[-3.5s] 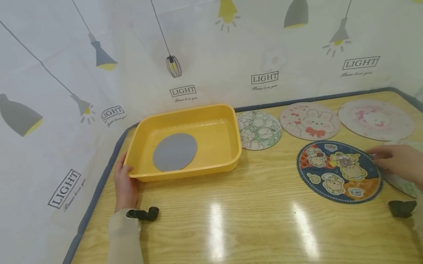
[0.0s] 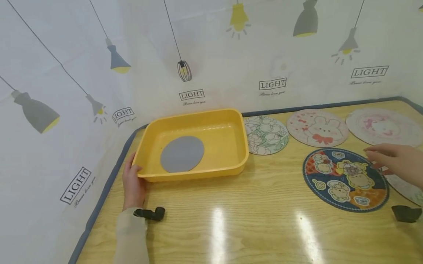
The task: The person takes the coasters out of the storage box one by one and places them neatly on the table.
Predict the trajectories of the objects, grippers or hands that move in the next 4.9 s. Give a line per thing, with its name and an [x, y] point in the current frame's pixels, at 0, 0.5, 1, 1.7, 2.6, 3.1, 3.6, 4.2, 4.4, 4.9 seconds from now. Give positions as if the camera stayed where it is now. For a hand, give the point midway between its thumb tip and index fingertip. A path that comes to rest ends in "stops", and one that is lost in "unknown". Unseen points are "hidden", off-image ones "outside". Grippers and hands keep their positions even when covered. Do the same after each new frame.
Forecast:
right hand: [358, 150] [334, 147] [307, 141] [275, 138] [230, 140] [215, 148] [207, 149] [198, 149] [198, 150] [194, 158]

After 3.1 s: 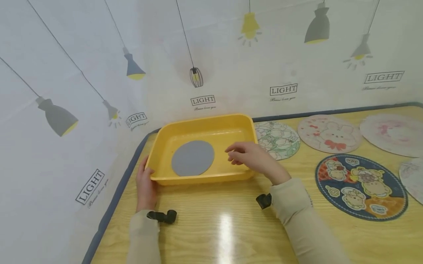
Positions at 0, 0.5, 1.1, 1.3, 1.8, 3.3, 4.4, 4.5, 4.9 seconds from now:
gray round coaster: [193, 158] [193, 158] [193, 158] [193, 158] [193, 158] [188, 158] [178, 159] stops
right hand: [226, 152] [218, 153] [209, 153] [209, 154] [205, 162] [200, 162] [187, 156] [186, 156] [185, 160]

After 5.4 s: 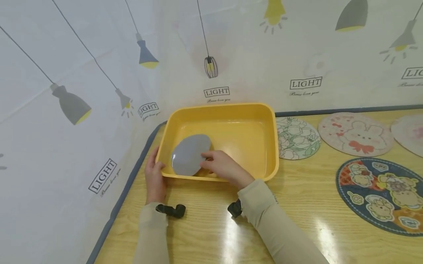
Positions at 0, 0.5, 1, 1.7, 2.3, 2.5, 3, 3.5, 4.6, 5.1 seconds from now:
gray round coaster: [190, 155] [198, 155] [201, 154] [199, 155] [200, 151] [198, 149] [199, 147] [201, 145] [239, 153] [267, 157]
yellow plastic storage box: [219, 142] [218, 142] [218, 142] [218, 142] [218, 142] [218, 142] [218, 144] [217, 145] [212, 147] [209, 147]
right hand: [201, 156] [207, 154] [211, 149] [210, 147] [210, 144] [210, 142] [215, 139] [220, 138] [260, 146] [290, 150]

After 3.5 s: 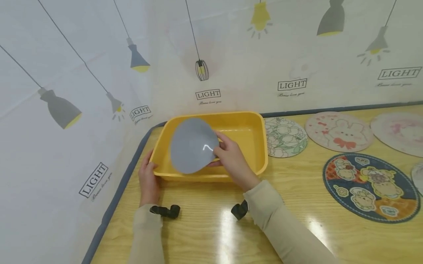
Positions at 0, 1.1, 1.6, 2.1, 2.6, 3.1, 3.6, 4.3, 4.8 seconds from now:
gray round coaster: [194, 146] [232, 152] [259, 156] [261, 158] [260, 160] [266, 162] [269, 163] [278, 161] [287, 162]
yellow plastic storage box: [210, 146] [205, 149] [202, 149] stops
right hand: [212, 138] [251, 145] [279, 148] [282, 151] [279, 154] [285, 155] [291, 156] [299, 152] [305, 153]

